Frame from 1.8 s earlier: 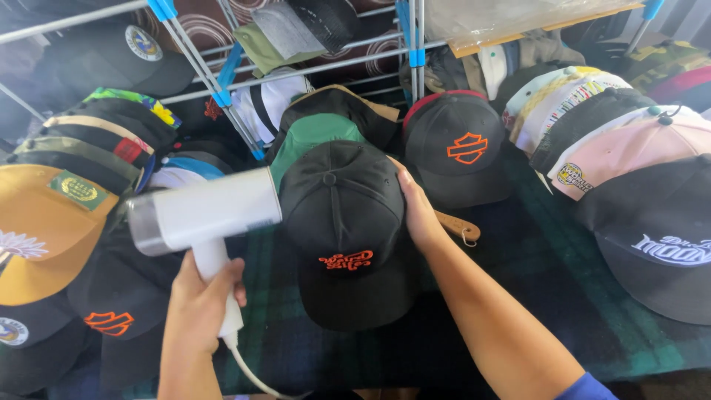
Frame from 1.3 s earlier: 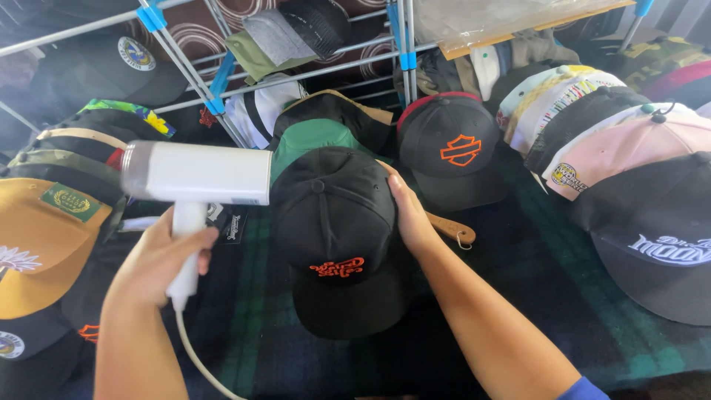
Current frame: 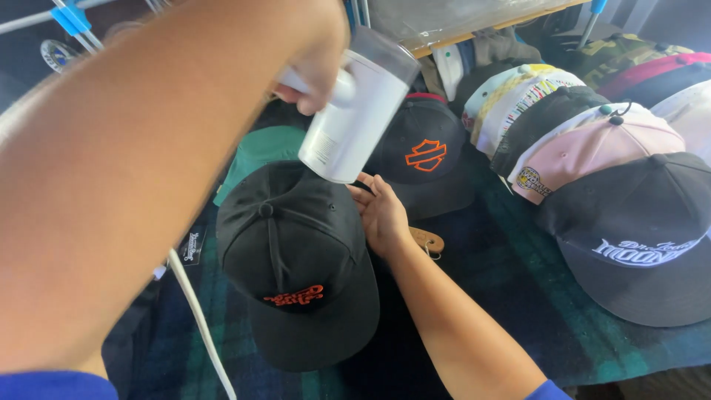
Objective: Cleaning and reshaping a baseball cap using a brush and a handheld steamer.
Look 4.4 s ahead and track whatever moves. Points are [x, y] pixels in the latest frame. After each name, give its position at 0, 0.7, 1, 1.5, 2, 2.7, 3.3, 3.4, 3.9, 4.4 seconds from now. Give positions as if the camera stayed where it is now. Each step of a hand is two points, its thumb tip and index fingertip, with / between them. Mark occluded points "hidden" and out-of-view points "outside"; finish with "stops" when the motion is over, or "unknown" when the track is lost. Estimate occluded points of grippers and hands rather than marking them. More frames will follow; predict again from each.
white handheld steamer: [355, 109] [378, 128] [385, 235] [405, 339] [392, 255] [327, 167] [272, 152] [243, 138] [202, 153] [146, 201]
black cap with orange Weird Life lettering: [297, 261] [323, 310] [269, 225] [294, 246] [313, 241] [302, 263] stops
left hand: [300, 106]/[286, 99] [357, 201]/[387, 165] [313, 285]/[342, 212] [348, 331]/[364, 299] [266, 304]/[335, 232] [218, 225]/[271, 162] [173, 203]/[224, 158] [162, 195]/[196, 126] [133, 226]/[158, 165] [88, 292]/[100, 226]
right hand: [375, 177]/[354, 175] [366, 199]/[369, 195] [371, 234]/[374, 236] [361, 189]/[352, 176] [359, 195]/[344, 176] [354, 282]/[340, 208] [352, 283]/[332, 202] [353, 282]/[331, 203] stops

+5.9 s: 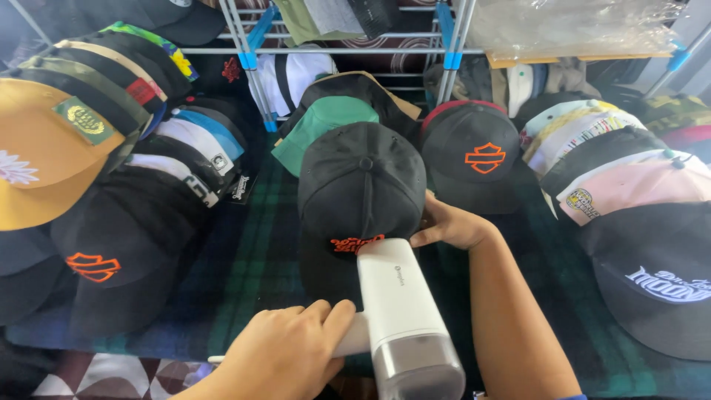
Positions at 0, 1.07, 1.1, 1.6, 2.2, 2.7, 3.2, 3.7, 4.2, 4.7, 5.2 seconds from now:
white handheld steamer: [404, 311] [411, 312] [421, 310] [374, 309] [432, 302] [399, 312] [297, 299] [225, 220] [232, 205] [244, 209] [239, 193]
left hand: [334, 366]/[339, 321] [352, 343]/[347, 314] [361, 344]/[357, 312] [322, 336]/[315, 315] [371, 344]/[371, 306] [349, 336]/[341, 317] [275, 347]/[270, 302] [244, 258]/[250, 258] [240, 229]/[244, 248] [255, 249]/[243, 258] [265, 181]/[253, 157]
right hand: [413, 244]/[397, 188] [410, 244]/[395, 187] [409, 243]/[394, 186] [412, 244]/[394, 188] [413, 247]/[395, 185] [413, 241]/[397, 184] [408, 244]/[396, 187] [402, 250]/[401, 177] [402, 252]/[400, 179] [402, 252]/[399, 180] [436, 197]/[413, 152]

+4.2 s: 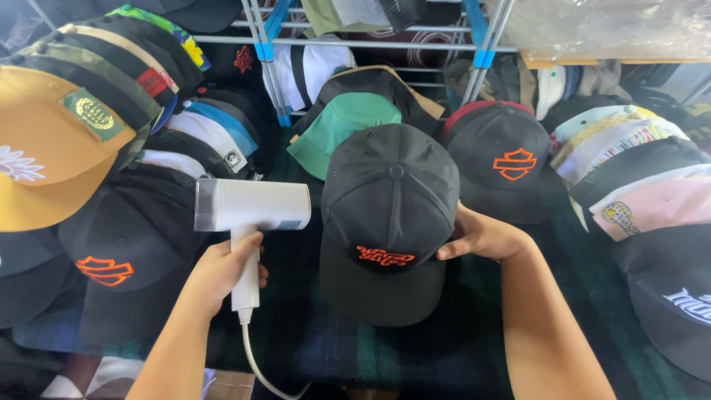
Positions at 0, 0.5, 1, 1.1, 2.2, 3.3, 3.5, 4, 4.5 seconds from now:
left hand: [259, 234]/[261, 253] [275, 256]/[261, 263] [289, 187]/[277, 160] [304, 165]/[307, 143] [322, 161]/[347, 148] [335, 212]/[334, 151] [332, 232]/[336, 155] [331, 258]/[331, 163] [331, 257]/[329, 162]
right hand: [431, 263]/[427, 183] [431, 264]/[426, 185] [475, 209]/[444, 157] [497, 182]/[458, 146] [439, 192]/[443, 165] [464, 197]/[450, 163] [453, 227]/[445, 174] [456, 238]/[442, 189] [454, 235]/[440, 192]

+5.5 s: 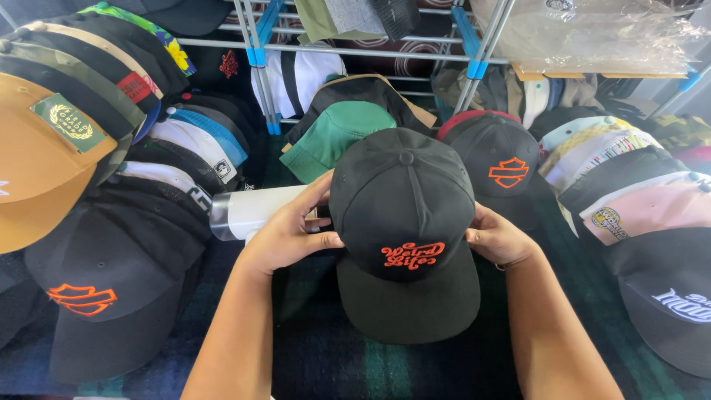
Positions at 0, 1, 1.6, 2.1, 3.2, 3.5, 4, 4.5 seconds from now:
left hand: [351, 244]/[337, 165] [348, 215]/[339, 163] [363, 271]/[343, 167] [359, 276]/[340, 177] [353, 268]/[334, 182] [361, 272]/[341, 178] [342, 264]/[334, 184] [341, 259]/[331, 182]
right hand: [461, 236]/[443, 201] [467, 228]/[447, 193] [460, 240]/[450, 184] stops

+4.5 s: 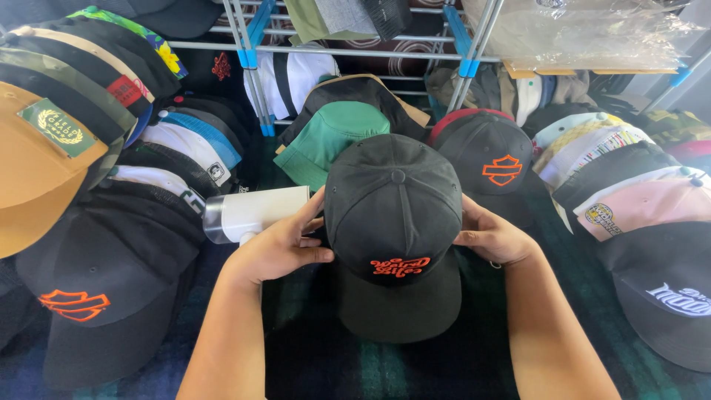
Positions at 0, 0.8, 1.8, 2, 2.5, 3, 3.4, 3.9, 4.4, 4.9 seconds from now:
left hand: [335, 260]/[325, 183] [337, 253]/[332, 258] [333, 255]/[335, 263] [333, 254]/[335, 263] [334, 254]/[331, 261] [337, 255]/[330, 263] [337, 253]/[329, 264] [331, 247]/[330, 247] [337, 246]/[328, 252] [334, 248]/[327, 256]
right hand: [451, 239]/[441, 184] [451, 233]/[435, 198] [455, 249]/[444, 256] [453, 248]/[442, 255] [451, 252]/[439, 251] [444, 254]/[434, 247] [443, 254]/[432, 241] [445, 253]/[439, 242] [441, 251]/[436, 232] [448, 259]/[439, 236]

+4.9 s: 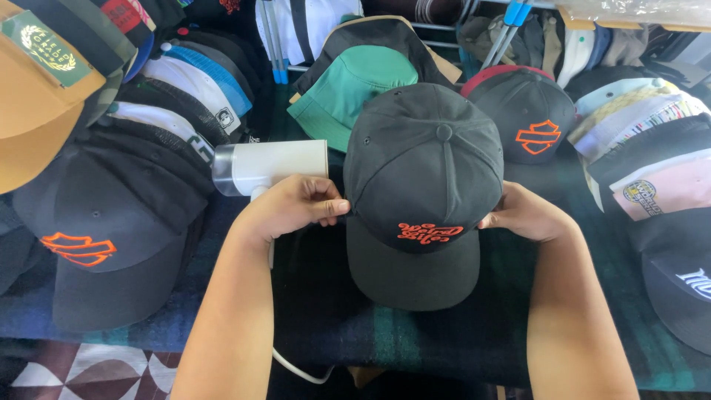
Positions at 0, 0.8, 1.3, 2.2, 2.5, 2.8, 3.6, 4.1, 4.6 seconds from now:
wooden-handled brush: hidden hidden hidden hidden hidden hidden hidden [510, 211] [517, 184]
left hand: [353, 207]/[345, 215] [357, 232]/[346, 231] [359, 258]/[348, 252] [361, 236]/[355, 229] [357, 216]/[353, 217] [355, 209]/[353, 217] [355, 198]/[349, 203] [358, 185]/[347, 187] [357, 185]/[347, 187]
right hand: [470, 228]/[461, 202] [454, 225]/[455, 199] [466, 251]/[462, 220] [475, 230]/[463, 194] [479, 213]/[466, 187] [480, 212]/[464, 189] [480, 206]/[468, 174] [484, 180]/[491, 156] [471, 212]/[489, 209]

